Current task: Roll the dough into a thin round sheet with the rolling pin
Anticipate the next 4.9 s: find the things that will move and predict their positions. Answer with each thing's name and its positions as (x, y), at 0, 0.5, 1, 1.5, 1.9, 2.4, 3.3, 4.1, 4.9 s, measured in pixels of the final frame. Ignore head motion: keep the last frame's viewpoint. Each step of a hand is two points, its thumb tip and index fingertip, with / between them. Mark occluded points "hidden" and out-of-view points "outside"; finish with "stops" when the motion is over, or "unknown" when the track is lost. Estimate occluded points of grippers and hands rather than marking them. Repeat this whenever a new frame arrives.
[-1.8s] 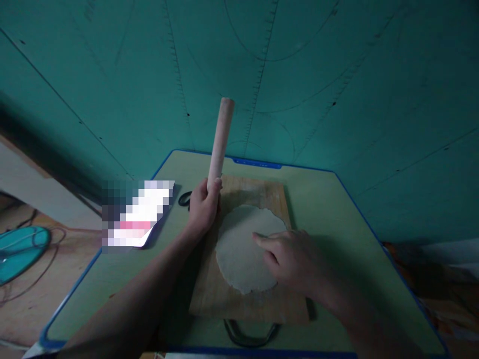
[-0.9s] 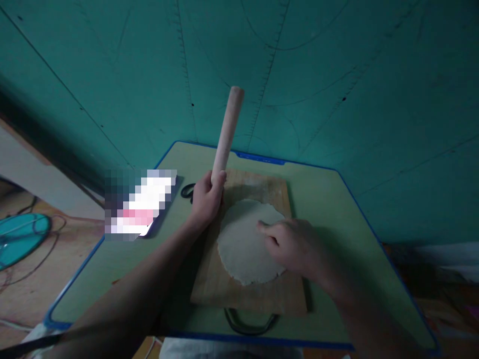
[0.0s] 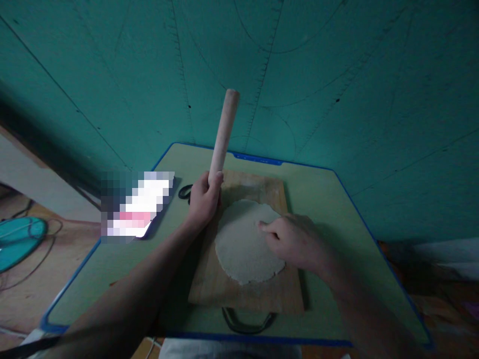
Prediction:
wooden rolling pin: (223, 139) (223, 142) (223, 141) (225, 141) (228, 137) (227, 136) (214, 139) (236, 152) (230, 142)
left hand: (220, 173)/(220, 186) (221, 173)/(220, 186) (221, 173)/(220, 186) (222, 173)/(221, 186) (223, 172)/(221, 186) (223, 172)/(221, 186) (211, 176)/(203, 185) (229, 188)/(218, 196) (226, 183)/(216, 191)
right hand: (264, 228)/(264, 240) (270, 226)/(260, 226) (264, 226)/(260, 231) (261, 228)/(258, 232) (269, 220)/(257, 220) (263, 226)/(248, 222) (262, 227)/(248, 220) (259, 229)/(249, 233) (249, 225)/(261, 219)

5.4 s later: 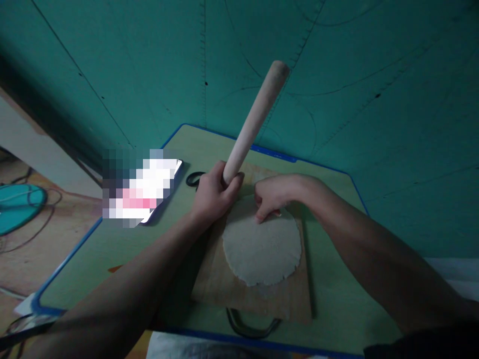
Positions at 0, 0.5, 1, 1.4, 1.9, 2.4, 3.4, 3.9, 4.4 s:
wooden rolling pin: (251, 128) (244, 123) (250, 120) (247, 118) (242, 119) stops
right hand: (258, 220)/(273, 216) (255, 225)/(262, 220) (252, 234)/(266, 228) (250, 234)/(261, 226) (244, 238)/(261, 229) (240, 238)/(255, 230) (238, 240)/(250, 226) (243, 236)/(261, 228) (249, 240)/(252, 220)

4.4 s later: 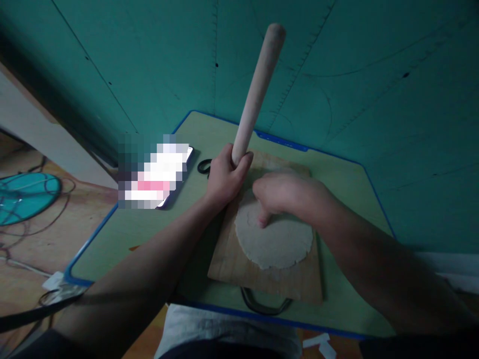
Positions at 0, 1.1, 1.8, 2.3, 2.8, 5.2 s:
wooden rolling pin: (255, 100) (255, 102) (255, 103) (256, 102) (255, 102) (251, 111)
right hand: (261, 227)/(263, 208) (255, 216)/(268, 212) (255, 217)/(267, 213) (257, 215)/(268, 213) (260, 213)/(270, 213) (282, 217)/(296, 221)

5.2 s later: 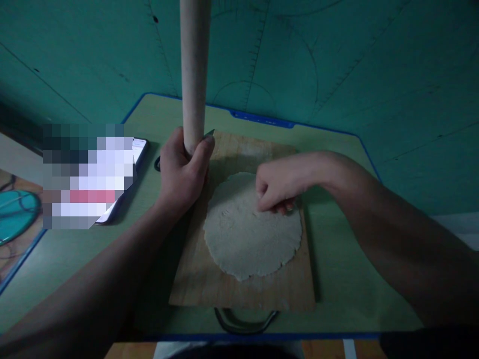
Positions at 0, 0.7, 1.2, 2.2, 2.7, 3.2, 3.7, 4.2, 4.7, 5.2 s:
wooden rolling pin: (195, 75) (195, 75) (194, 71) (197, 64) (198, 59) (200, 62) (198, 64) (198, 61) (198, 66) (205, 62)
right hand: (264, 212)/(279, 216) (263, 214)/(279, 218) (279, 215)/(296, 221) (283, 224)/(299, 231) (283, 223)/(303, 232) (286, 220)/(300, 227) (279, 218)/(296, 226) (279, 219)/(295, 224) (272, 222)/(296, 224) (270, 221)/(291, 225)

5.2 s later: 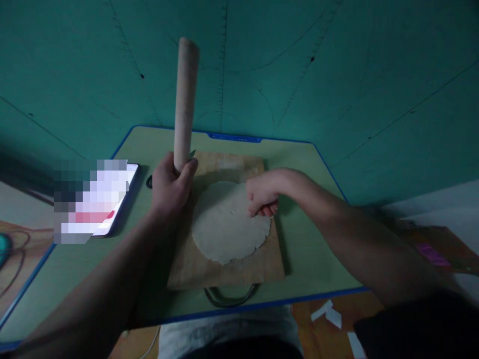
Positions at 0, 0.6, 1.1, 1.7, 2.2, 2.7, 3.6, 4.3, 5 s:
wooden rolling pin: (185, 111) (227, 232) (227, 208) (230, 199) (224, 239) (278, 152) (281, 136) (224, 144) (343, 159)
left hand: (195, 159)/(186, 172) (213, 234)/(210, 229) (219, 186)/(211, 169) (212, 172)/(202, 155) (205, 247)/(202, 225) (190, 227)/(192, 203) (222, 243)/(201, 210) (221, 242)/(202, 210) (217, 242)/(208, 212)
right hand: (249, 218)/(262, 217) (274, 197)/(264, 188) (257, 176)/(251, 169) (256, 172)/(253, 163) (248, 238)/(245, 216) (274, 194)/(282, 198) (218, 191)/(232, 204) (184, 197)/(203, 206) (279, 181)/(290, 198)

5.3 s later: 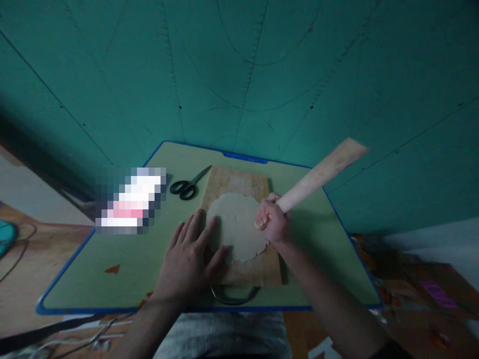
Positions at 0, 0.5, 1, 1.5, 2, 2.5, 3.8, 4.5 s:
wooden rolling pin: (308, 186) (308, 186) (277, 210) (305, 188) (294, 177) hidden (237, 219) (239, 228)
left hand: (223, 246)/(217, 218) (223, 247)/(217, 218) (224, 248)/(217, 219) (223, 245)/(217, 218) (222, 246)/(216, 218) (223, 246)/(216, 219) (229, 214)/(223, 197) (228, 244)/(222, 218)
right hand: (260, 200)/(268, 214) (271, 197)/(278, 210) (241, 215)/(255, 222) (281, 190)/(286, 201) (258, 198)/(266, 209) unknown

